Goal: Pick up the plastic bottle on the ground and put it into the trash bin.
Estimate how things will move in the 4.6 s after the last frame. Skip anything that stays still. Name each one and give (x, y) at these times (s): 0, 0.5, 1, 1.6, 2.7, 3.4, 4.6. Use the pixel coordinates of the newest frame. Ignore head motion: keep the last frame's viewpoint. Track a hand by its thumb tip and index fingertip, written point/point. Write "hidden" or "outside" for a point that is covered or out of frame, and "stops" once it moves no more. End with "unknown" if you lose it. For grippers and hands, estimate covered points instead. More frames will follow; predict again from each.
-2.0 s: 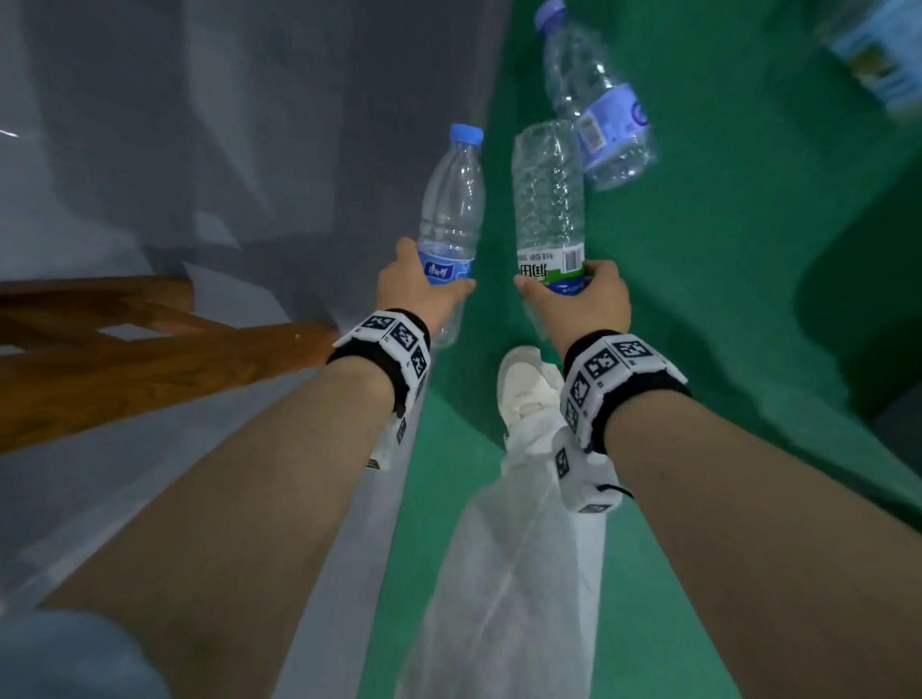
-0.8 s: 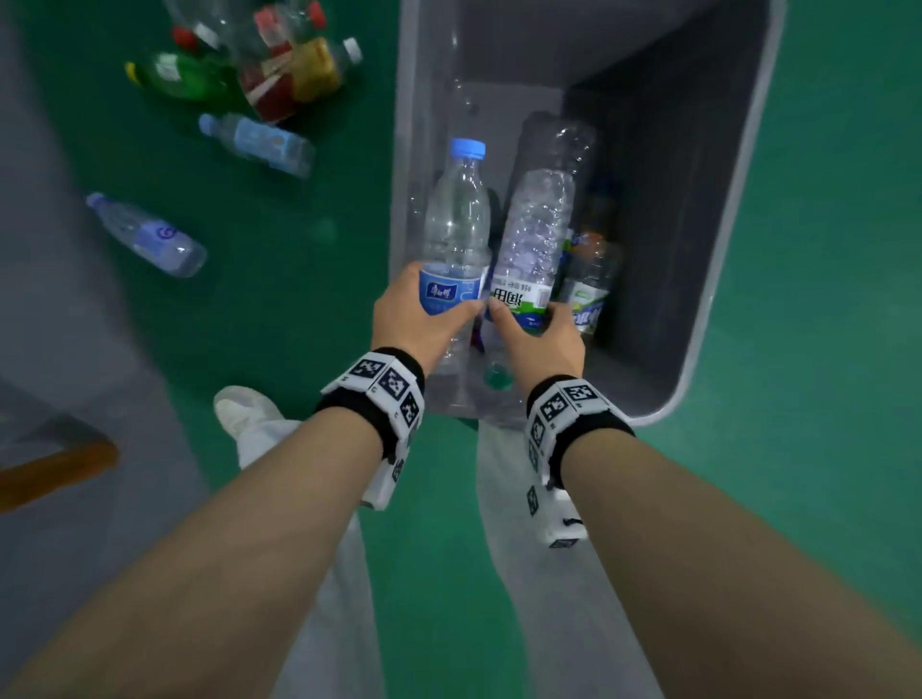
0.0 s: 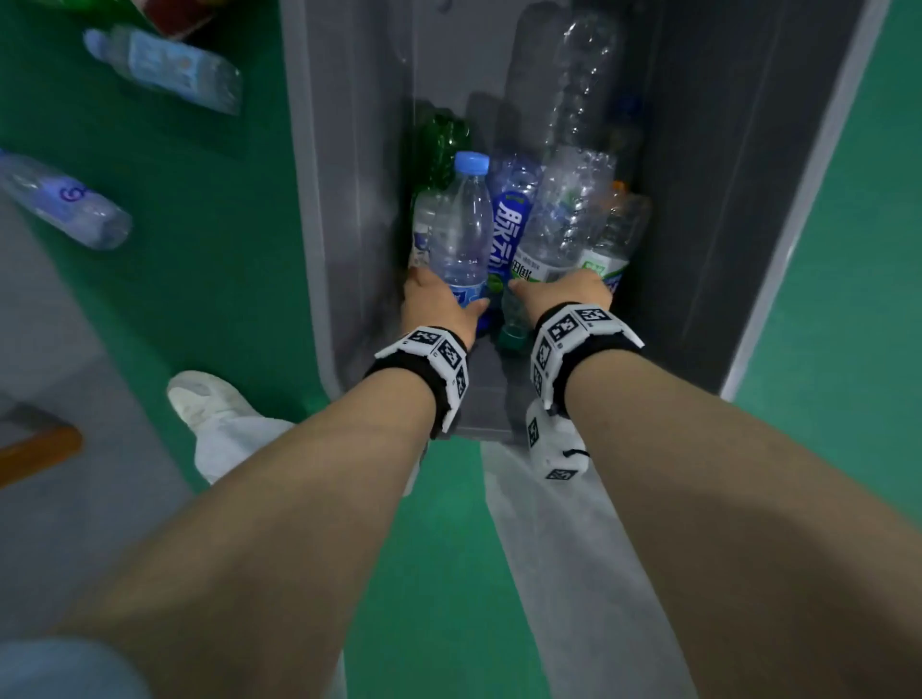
clear water bottle with blue cap and blue label: (462, 238) (444, 240) (461, 245) stops
clear bottle with purple cap and lavender label: (60, 199) (60, 199) (60, 199) (60, 199) (60, 199) (69, 188) outside
small bottle with light blue label: (169, 66) (169, 66) (169, 66) (169, 66) (169, 66) (142, 87) (303, 48)
left hand: (483, 298)/(421, 270) (458, 304)/(442, 309) (180, 312)/(194, 318) outside (1, 211)/outside (71, 187)/(56, 210) (141, 37)/outside
right hand: (508, 274)/(545, 293) (523, 291)/(538, 312) (317, 301)/(338, 320) outside (92, 85)/(118, 53) (133, 115)/(145, 108) (187, 49)/(269, 98)

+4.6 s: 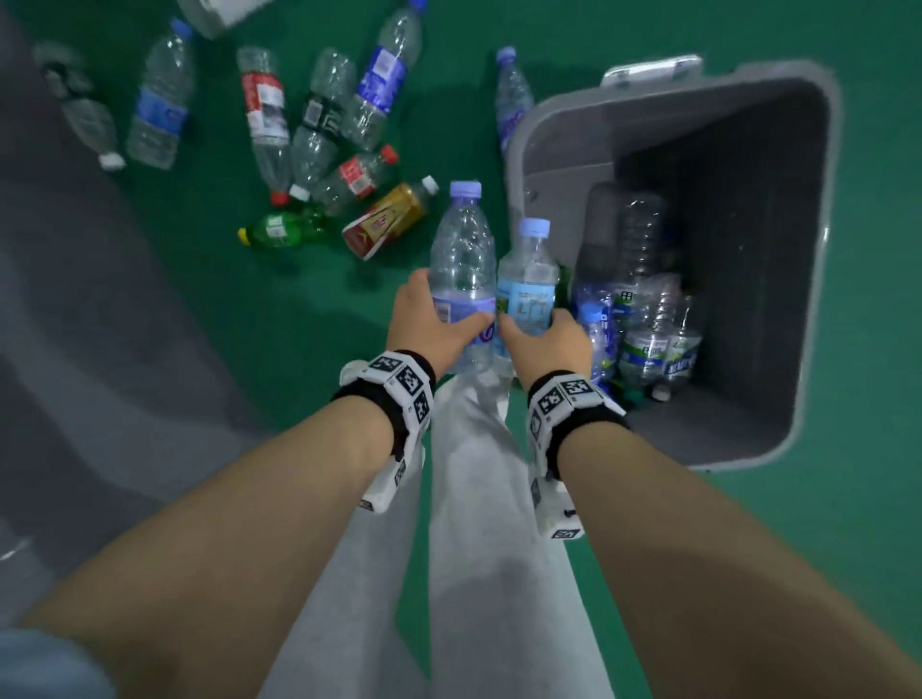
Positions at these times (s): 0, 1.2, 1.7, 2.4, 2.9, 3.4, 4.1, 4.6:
clear bottle with purple cap and lavender label: (462, 274) (614, 204) (581, 192) (596, 188) (575, 184) stops
small bottle with light blue label: (527, 285) (627, 251) (591, 236) (587, 228) stops
left hand: (490, 317)/(445, 281) (621, 232)/(607, 181) (586, 225)/(577, 170) (598, 210)/(581, 200) (624, 219)/(603, 223) (452, 226)/(449, 244) (317, 179)/(312, 201) (348, 194)/(344, 191)
right hand: (501, 313)/(525, 319) (637, 233)/(622, 264) (594, 215)/(584, 244) (598, 237)/(585, 250) (618, 243)/(604, 247) (469, 240)/(462, 241) (366, 225)/(388, 242) (362, 206)/(394, 227)

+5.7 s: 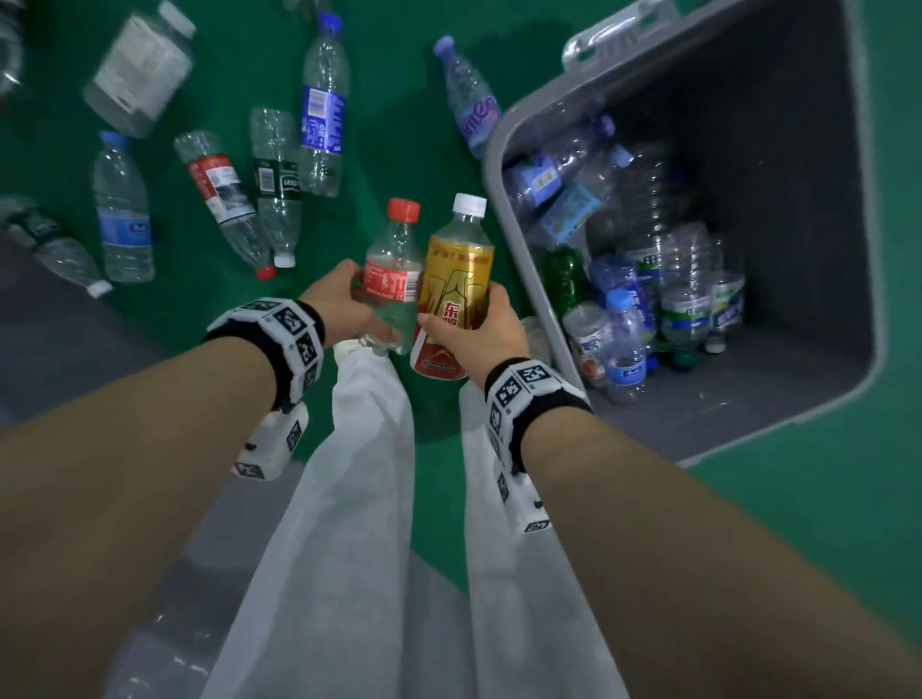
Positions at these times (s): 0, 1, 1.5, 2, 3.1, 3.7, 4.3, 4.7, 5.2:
small cola bottle with red cap and label: (392, 274) hidden hidden (574, 171) stops
gold and red label bottle with white cap: (452, 288) (629, 220) (621, 216) stops
green bottle with yellow cap: (287, 296) (287, 296) (287, 296) (287, 296) (287, 296) (287, 299) (257, 313) (290, 251) (490, 197)
clear bottle with dark green label and white cap: (277, 183) (277, 183) (277, 183) (277, 183) (277, 183) (267, 190) (288, 196) (350, 177) (559, 164)
right hand: (416, 314)/(465, 289) (624, 214)/(633, 240) (608, 223)/(613, 242) (620, 232)/(613, 246) (293, 256)/(306, 254) (246, 215)/(302, 218) (274, 242)/(327, 231) (336, 238)/(392, 225) (527, 220)/(566, 227)

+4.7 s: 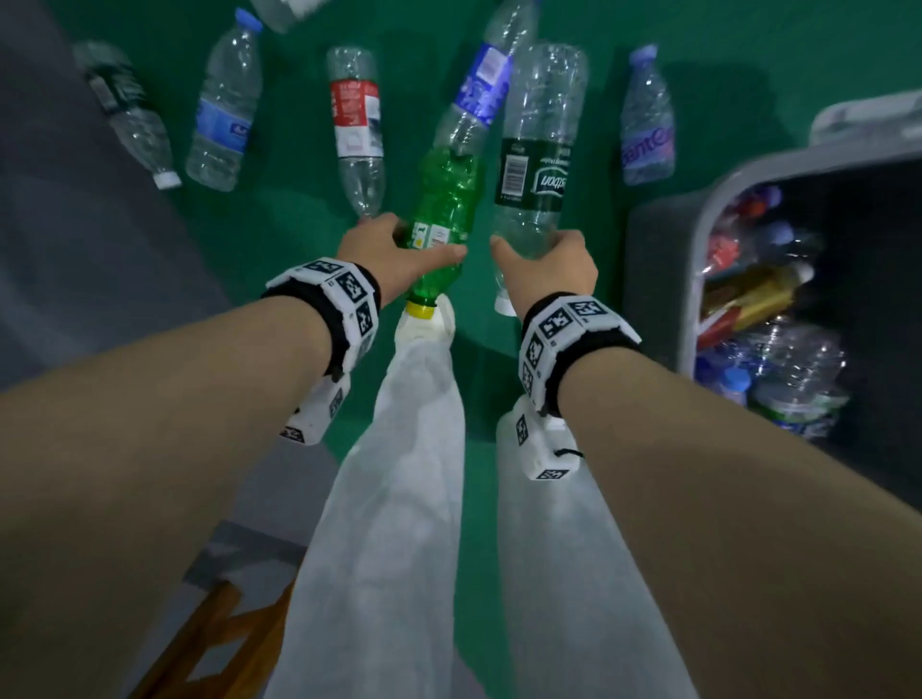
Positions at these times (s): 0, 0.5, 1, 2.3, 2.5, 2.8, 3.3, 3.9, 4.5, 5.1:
green bottle with yellow cap: (441, 228) (717, 255) (830, 335) (775, 335) stops
clear bottle with dark green label and white cap: (534, 170) (787, 241) (853, 368) (807, 397) stops
water bottle with red cap and red-white label: (357, 130) (357, 130) (357, 130) (357, 130) (357, 130) (357, 130) (357, 130) (357, 130) (397, 109) (614, 92)
tall bottle with dark blue cap and label: (486, 79) (486, 79) (486, 79) (486, 79) (486, 79) (486, 79) (486, 79) (492, 71) (508, 78) (719, 139)
left hand: (469, 245)/(428, 243) (773, 288)/(686, 279) (862, 373)/(803, 344) (864, 327)/(839, 322) (838, 248)/(822, 250) (608, 154)/(599, 160) (356, 122)/(351, 133) (374, 142)/(334, 150) (418, 141)/(379, 139) (666, 139)/(589, 133)
right hand: (497, 232)/(550, 235) (742, 292)/(757, 307) (809, 410)/(825, 420) (888, 338)/(877, 325) (854, 263)/(825, 256) (697, 172)/(687, 169) (482, 115)/(487, 120) (440, 90)/(485, 117) (459, 123)/(502, 127) (631, 202)/(680, 205)

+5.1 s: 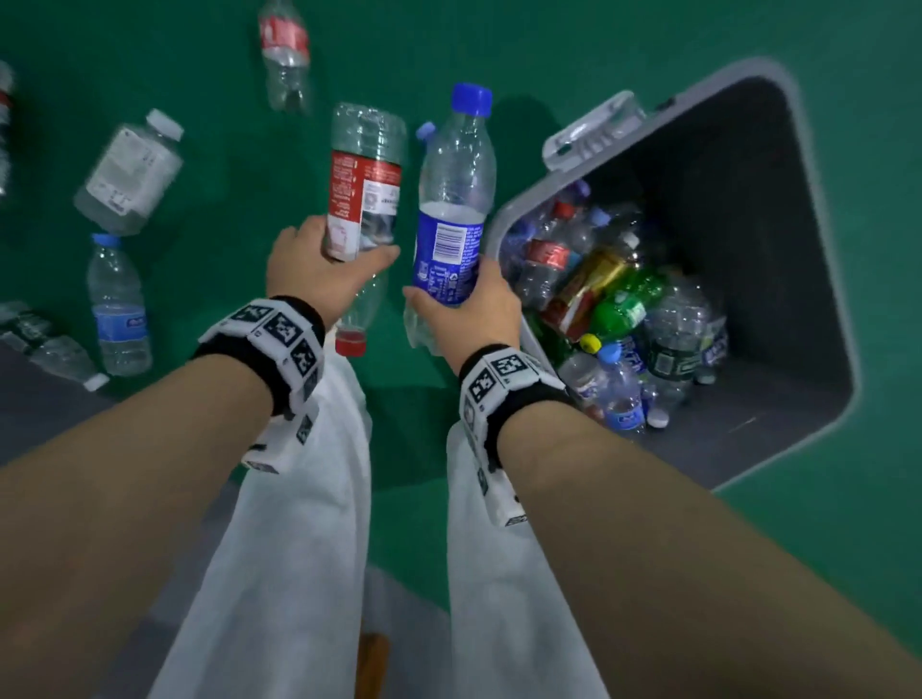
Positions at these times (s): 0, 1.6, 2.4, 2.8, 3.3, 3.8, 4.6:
water bottle with red cap and red-white label: (362, 216) (599, 214) (591, 201) stops
tall bottle with dark blue cap and label: (452, 216) (627, 256) (609, 245) stops
clear cola bottle with red cap and label: (285, 52) (285, 52) (285, 52) (285, 52) (285, 52) (285, 52) (304, 71)
Ganten bottle with purple cap and lettering: (426, 134) (426, 134) (426, 134) (426, 134) (426, 134) (449, 162) (418, 145)
left hand: (402, 243)/(364, 245) (598, 252)/(569, 224) (500, 168)/(481, 189) (308, 126)/(297, 135) (287, 81)/(261, 96) (316, 81)/(260, 88) (322, 113)/(277, 113)
right hand: (410, 288)/(458, 266) (582, 287)/(574, 298) (543, 223)/(535, 238) (426, 169)/(424, 184) (432, 158)/(447, 165) (440, 177)/(460, 184) (391, 143)/(423, 150)

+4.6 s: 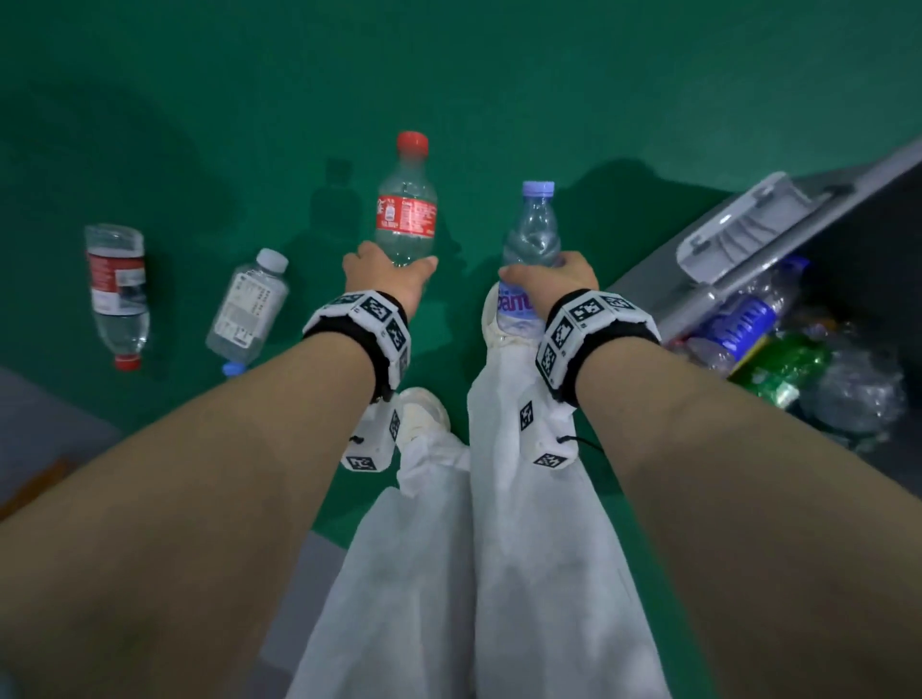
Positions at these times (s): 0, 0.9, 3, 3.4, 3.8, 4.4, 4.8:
clear cola bottle with red cap and label: (406, 210) (843, 351) (827, 242) (827, 242) (827, 242) hidden hidden
Ganten bottle with purple cap and lettering: (529, 259) (873, 439) (846, 315) (846, 315) (846, 315) hidden hidden
left hand: (432, 255)/(385, 254) (841, 397)/(817, 308) (872, 298)/(888, 315) (884, 376)/(908, 400) (760, 375)/(768, 398) (341, 392)/(348, 406) (218, 420)/(215, 435)
right hand: (504, 270)/(534, 263) (916, 431)/(826, 431) outside/(867, 357) outside/(895, 428) (809, 404)/(773, 416) (393, 377)/(387, 384) (253, 373)/(257, 374)

